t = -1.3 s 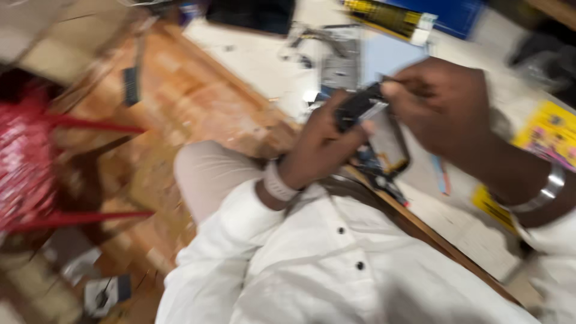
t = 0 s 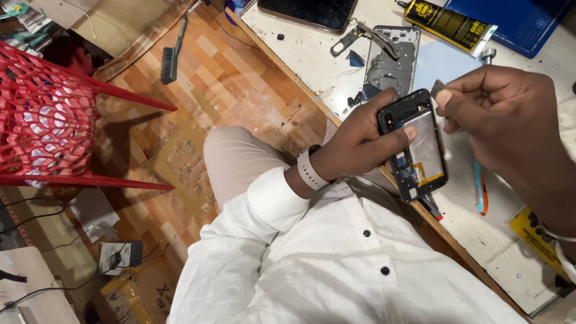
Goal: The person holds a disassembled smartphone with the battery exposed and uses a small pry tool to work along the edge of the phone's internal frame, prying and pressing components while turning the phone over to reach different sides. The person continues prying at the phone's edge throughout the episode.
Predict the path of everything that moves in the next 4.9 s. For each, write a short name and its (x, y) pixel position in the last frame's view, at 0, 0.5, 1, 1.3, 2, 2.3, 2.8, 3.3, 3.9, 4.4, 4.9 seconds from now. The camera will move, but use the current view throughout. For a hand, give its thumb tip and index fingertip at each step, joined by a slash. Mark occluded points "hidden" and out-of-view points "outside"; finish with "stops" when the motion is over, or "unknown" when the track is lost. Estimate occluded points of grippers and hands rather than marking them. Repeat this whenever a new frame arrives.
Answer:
disassembled black smartphone: (413, 145) (412, 147) (413, 144) (416, 139) (410, 148) (407, 148) (406, 149) (406, 150) (405, 154) (403, 157) (403, 158)
thin metal pry tool: (439, 91) (437, 91) (438, 87) (440, 85) (432, 97) (430, 95) (430, 96) (430, 97) (431, 100) stops
right hand: (442, 98)/(442, 99) (444, 103)/(442, 102) (443, 94)/(441, 95) (442, 95)/(442, 96) (438, 108)/(438, 110) (433, 109)/(434, 111) (440, 103)/(437, 106) (438, 104)/(435, 107) (433, 110)/(434, 113) (437, 113)/(434, 118) (436, 112)/(434, 114)

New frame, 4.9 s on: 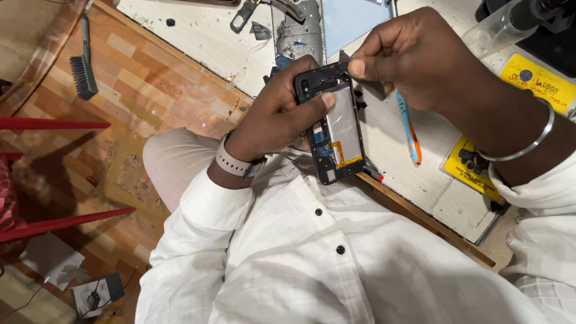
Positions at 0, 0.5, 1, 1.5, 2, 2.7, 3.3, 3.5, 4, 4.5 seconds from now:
disassembled black smartphone: (331, 122) (337, 113) (335, 101) (283, 71) (306, 81) (310, 77) (321, 78) (324, 89) (328, 96) (329, 96)
thin metal pry tool: (346, 59) (347, 51) (362, 55) (355, 73) (355, 87) (353, 78) (338, 17) (325, 26) (327, 39) (323, 39)
left hand: (334, 98)/(329, 93) (337, 89)/(328, 83) (326, 76)/(326, 72) (254, 45)/(264, 28) (285, 49)/(293, 34) (291, 46)/(299, 34) (303, 53)/(304, 59) (307, 65)/(315, 57) (317, 73)/(320, 67) (320, 74)/(321, 65)
right hand: (353, 67)/(352, 68) (350, 66)/(359, 51) (361, 69)/(368, 59) (356, 88)/(358, 79) (365, 88)/(363, 89) (355, 87)/(368, 81) (346, 31)/(347, 21) (326, 36)/(330, 25) (335, 48)/(333, 41) (331, 50)/(334, 39)

